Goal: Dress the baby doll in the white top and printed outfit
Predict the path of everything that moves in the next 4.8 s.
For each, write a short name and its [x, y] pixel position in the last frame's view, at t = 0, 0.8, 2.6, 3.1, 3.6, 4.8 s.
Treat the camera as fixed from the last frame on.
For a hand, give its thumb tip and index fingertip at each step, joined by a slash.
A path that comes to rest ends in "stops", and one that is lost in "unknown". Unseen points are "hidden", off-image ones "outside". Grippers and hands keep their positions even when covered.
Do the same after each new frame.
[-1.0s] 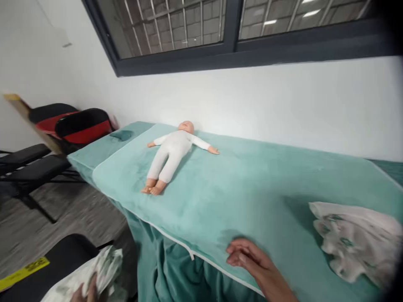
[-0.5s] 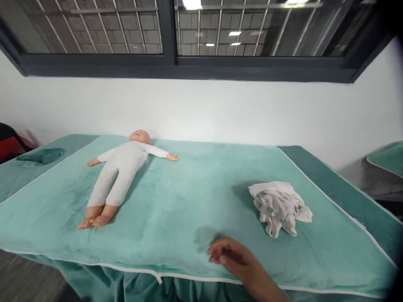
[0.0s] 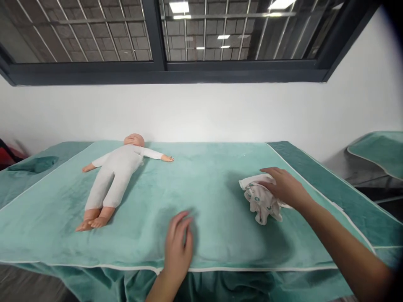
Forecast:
white printed long-sleeve baby top: [258, 185] [194, 191] [209, 195] [187, 197] [180, 207] [195, 179]
white printed baby pants: [263, 203] [228, 205] [292, 218] [287, 214] stops
left hand: [189, 229]/[194, 220] [205, 183]/[210, 178] [192, 186]/[197, 180] [176, 161]/[178, 163] unknown
right hand: [260, 181]/[260, 173] [221, 179]/[218, 168] [273, 197]/[276, 191] [197, 183]/[202, 175] [214, 170]/[212, 170] [246, 166]/[238, 164]

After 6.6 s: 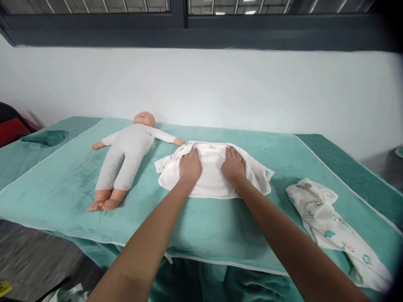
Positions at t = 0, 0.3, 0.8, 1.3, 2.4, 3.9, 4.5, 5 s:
white printed long-sleeve baby top: [212, 172] [216, 173] [218, 173] [218, 175] [221, 176] [209, 176] [211, 175] [213, 174]
left hand: [196, 159]/[197, 150] [208, 164]/[209, 162] [207, 162]/[208, 160] [205, 161]/[203, 158] [198, 161]/[201, 156] [159, 169]/[160, 164] [167, 171]/[169, 169] [167, 169]/[167, 168]
right hand: [228, 161]/[227, 148] [237, 167]/[231, 160] [270, 167]/[272, 163] [267, 159]/[268, 154] [203, 163]/[205, 154] [194, 158]/[190, 157] [188, 159]/[189, 152] [191, 207]/[186, 191]

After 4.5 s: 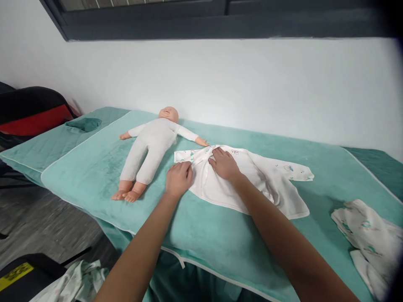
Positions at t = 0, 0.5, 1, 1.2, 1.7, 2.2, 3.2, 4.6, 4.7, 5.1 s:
baby doll with white cloth body: [156, 138] [156, 138] [156, 138] [156, 138] [156, 138] [156, 138] [155, 143] [247, 178] [246, 178] [243, 176]
white printed long-sleeve baby top: [236, 180] [238, 180] [239, 181] [238, 181] [230, 184] [230, 184] [230, 184] [249, 186] [249, 187] [243, 183]
left hand: [188, 168]/[191, 166] [188, 166]/[188, 165] [188, 168]/[188, 165] [190, 200]/[192, 195] [164, 109]/[181, 119] [140, 197]/[147, 178] [143, 152]/[149, 147] [207, 162]/[211, 158] [207, 161]/[210, 157] [192, 150]/[190, 149]
right hand: [211, 158]/[211, 151] [212, 213]/[208, 194] [281, 216]/[272, 214] [283, 219]/[275, 217] [237, 199]/[232, 188] [216, 176]/[214, 169] unknown

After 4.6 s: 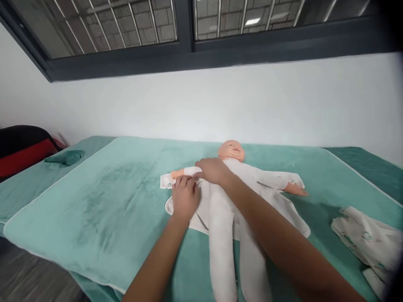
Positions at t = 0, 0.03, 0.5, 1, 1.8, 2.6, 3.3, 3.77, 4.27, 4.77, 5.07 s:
baby doll with white cloth body: [238, 197] [237, 197] [233, 196] [231, 198] [232, 194] [225, 181] [230, 198] [220, 198] [218, 193] [208, 188] [214, 193]
white printed long-sleeve baby top: [242, 206] [242, 206] [234, 203] [229, 204] [234, 200] [235, 199] [241, 197] [244, 202] [244, 202] [253, 192] [250, 194]
left hand: [195, 185]/[198, 180] [195, 183]/[197, 179] [177, 175]/[176, 173] [200, 183]/[202, 181] [196, 164]/[195, 173] [269, 200]/[277, 205] [256, 179]/[256, 166] [252, 171]/[258, 167] [244, 166]/[250, 161] [235, 169]/[237, 163] [248, 174]/[252, 162]
right hand: [195, 174]/[199, 171] [196, 172]/[199, 170] [199, 172]/[202, 169] [208, 172]/[209, 175] [258, 172]/[260, 171] [253, 173]/[249, 172] [290, 170]/[293, 167] [281, 168]/[279, 174] [269, 182]/[278, 187] [310, 165]/[296, 175] [295, 178]/[282, 170]

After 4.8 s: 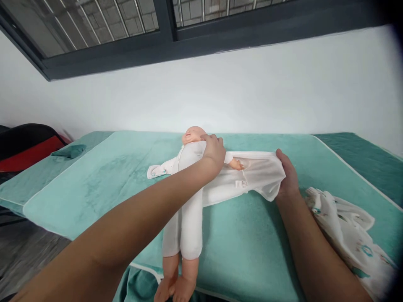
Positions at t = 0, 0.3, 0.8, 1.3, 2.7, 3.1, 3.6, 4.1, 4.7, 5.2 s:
baby doll with white cloth body: [191, 176] [198, 180] [199, 187] [199, 187] [199, 187] [199, 187] [199, 187] [199, 187] [200, 184] [203, 175]
white printed long-sleeve baby top: [230, 178] [227, 179] [203, 180] [199, 179] [194, 181] [195, 180] [196, 180] [197, 179] [199, 176] [203, 170]
left hand: [214, 158]/[217, 153] [227, 162]/[232, 151] [193, 149]/[198, 148] [164, 181]/[167, 171] [149, 179]/[154, 172] [148, 177]/[151, 173] [158, 177]/[164, 177] [173, 182]/[177, 179] [182, 171]/[185, 169] [184, 167]/[188, 165]
right hand: [275, 151]/[265, 161] [257, 162]/[250, 156] [233, 194]/[219, 182] [231, 168]/[232, 171] [231, 198]/[230, 200] [223, 198]/[223, 198] [222, 173]/[228, 185] [222, 176]/[225, 179] [223, 179]/[221, 173] unknown

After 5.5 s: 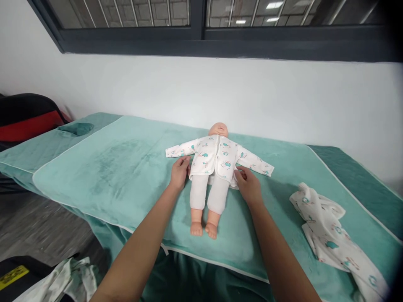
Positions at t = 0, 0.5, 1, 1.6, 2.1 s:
baby doll with white cloth body: [213, 164] [215, 153] stops
white printed long-sleeve baby top: [215, 159] [215, 147] stops
white printed baby pants: [329, 232] [329, 232] [329, 232] [332, 237] [221, 172]
left hand: [191, 157]/[193, 157] [206, 151]/[207, 148] [194, 158]/[193, 156] [197, 174]/[196, 179] [205, 192]/[209, 186]
right hand: [235, 170]/[235, 168] [232, 153]/[230, 150] [235, 175]/[235, 169] [290, 201]/[288, 198] [241, 147]/[229, 143]

